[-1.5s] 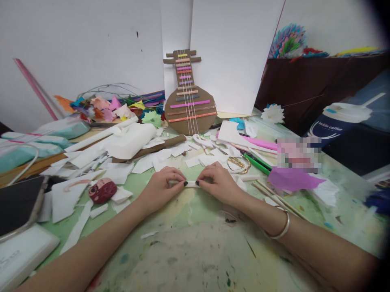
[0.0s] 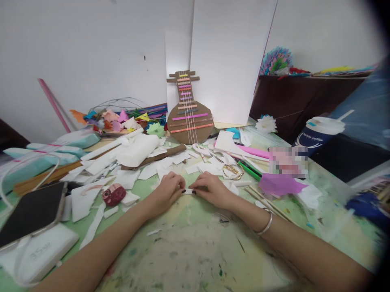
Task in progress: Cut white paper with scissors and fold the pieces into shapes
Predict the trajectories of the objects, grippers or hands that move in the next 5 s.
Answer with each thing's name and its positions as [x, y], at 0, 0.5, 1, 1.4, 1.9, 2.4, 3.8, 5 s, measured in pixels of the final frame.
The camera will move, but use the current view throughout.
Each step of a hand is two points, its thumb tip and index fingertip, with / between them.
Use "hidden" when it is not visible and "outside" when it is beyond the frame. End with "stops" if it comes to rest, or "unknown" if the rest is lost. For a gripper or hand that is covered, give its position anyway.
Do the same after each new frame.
small folded white paper strip: [188, 191] [188, 197] [183, 198] [161, 188] [133, 187] [132, 189] [189, 193] [191, 198]
left hand: [182, 188]/[184, 191] [185, 193]/[190, 192] [180, 194]/[180, 196] [118, 189]/[122, 181] [104, 236]/[113, 229] [105, 239]/[115, 223] [186, 193]/[181, 189] [188, 196]/[188, 202]
right hand: [194, 190]/[189, 190] [192, 192]/[187, 194] [191, 196]/[185, 198] [160, 184]/[160, 185] [133, 184]/[131, 184] [132, 185]/[132, 183] [197, 195]/[195, 195] [201, 194]/[195, 198]

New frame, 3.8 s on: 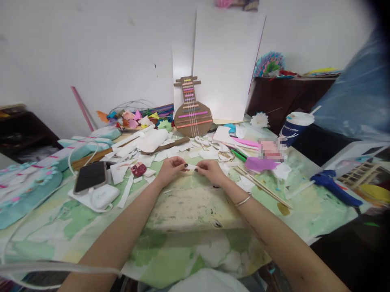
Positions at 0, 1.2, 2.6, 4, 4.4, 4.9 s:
small folded white paper strip: [191, 167] [193, 172] [197, 169] [195, 147] [196, 150] [199, 153]
left hand: [189, 165]/[186, 165] [191, 170]/[191, 174] [190, 172]/[190, 177] [193, 145]/[190, 145] [196, 152]/[193, 149] [195, 154]/[197, 155]
right hand: [197, 169]/[196, 170] [200, 169]/[196, 172] [205, 163]/[202, 167] [193, 145]/[192, 145] [199, 144]/[199, 148] [201, 150]/[200, 149]

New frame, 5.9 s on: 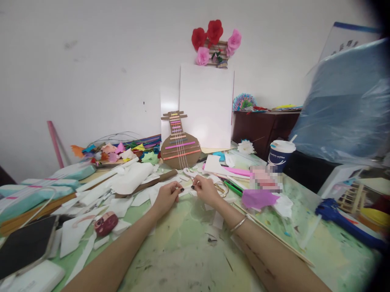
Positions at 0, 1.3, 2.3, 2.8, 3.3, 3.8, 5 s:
left hand: [183, 189]/[183, 192] [182, 193]/[182, 198] [186, 193]/[187, 191] [176, 189]/[176, 188] [169, 184]/[167, 181] [158, 177]/[155, 174] [164, 180]/[159, 176]
right hand: [196, 187]/[193, 187] [187, 193]/[189, 198] [192, 191]/[187, 196] [201, 184]/[194, 185] [213, 184]/[205, 183] [214, 181]/[214, 182] [209, 177]/[205, 172]

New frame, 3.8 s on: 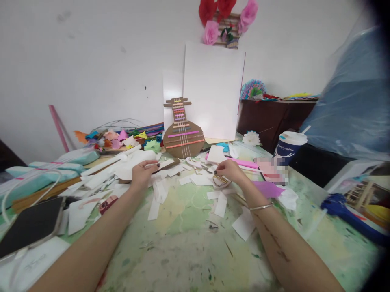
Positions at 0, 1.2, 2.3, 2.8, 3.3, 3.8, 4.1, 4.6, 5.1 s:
left hand: [161, 165]/[157, 161] [166, 168]/[161, 164] [184, 180]/[179, 176] [155, 179]/[153, 177] [165, 174]/[168, 172] [170, 175]/[169, 177] [165, 185]/[163, 186] [163, 190]/[164, 187] [166, 182]/[166, 183]
right hand: [218, 171]/[217, 172] [212, 167]/[208, 162] [190, 181]/[187, 181] [200, 170]/[201, 177] [202, 171]/[200, 172] [197, 178]/[197, 178] [190, 187]/[190, 188] [189, 190]/[188, 192] [204, 170]/[202, 173]

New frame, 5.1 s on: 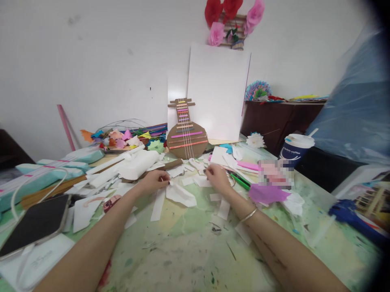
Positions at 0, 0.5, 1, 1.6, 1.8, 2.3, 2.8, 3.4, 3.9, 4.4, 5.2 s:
wide creased white paper piece: [180, 194] [181, 190] [181, 188] [185, 184] [186, 185] [189, 178] [191, 184] [192, 178] [190, 176] stops
left hand: [169, 183]/[169, 184] [172, 177]/[172, 174] [182, 176]/[182, 173] [184, 177]/[185, 174] [185, 175]/[183, 175] [181, 172]/[180, 170] [181, 177]/[173, 174] [178, 184]/[182, 176] [179, 178]/[179, 170] [179, 172]/[176, 170] [176, 169]/[174, 167]
right hand: [207, 172]/[205, 175] [228, 164]/[227, 160] [186, 191]/[185, 175] [188, 184]/[187, 181] [192, 182]/[192, 183] [197, 177]/[199, 176] [199, 181]/[201, 181] [205, 177]/[204, 172] [204, 177]/[203, 173] [202, 176]/[204, 179] [199, 172]/[202, 172]

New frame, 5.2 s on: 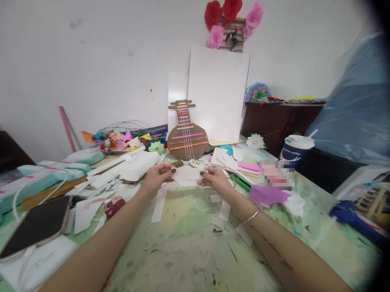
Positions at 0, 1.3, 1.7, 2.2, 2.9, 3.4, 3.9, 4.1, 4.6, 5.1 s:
wide creased white paper piece: [188, 176] [203, 172] [218, 159] [179, 174] [199, 176] [227, 172] [226, 160] stops
long white paper strip: [159, 205] [159, 205] [159, 205] [159, 205] [159, 205] [159, 205] [159, 212] [170, 208] [174, 208] [183, 203]
short white paper strip: [225, 210] [225, 210] [225, 210] [225, 210] [225, 210] [225, 210] [227, 208] [226, 202] [231, 203] [231, 203]
left hand: [177, 170]/[175, 168] [162, 179]/[163, 178] [176, 176]/[177, 179] [176, 165]/[176, 171] [194, 178]/[194, 175] [182, 181]/[180, 175] [164, 201]/[162, 199] [172, 194]/[167, 196] [176, 193]/[171, 194] [182, 202]/[176, 199]
right hand: [200, 173]/[203, 173] [210, 173]/[210, 173] [222, 162]/[220, 161] [208, 181]/[210, 180] [200, 169]/[195, 170] [237, 148]/[235, 160] [222, 210]/[223, 208] [225, 197]/[218, 186] [238, 183]/[236, 187] [224, 197]/[224, 195]

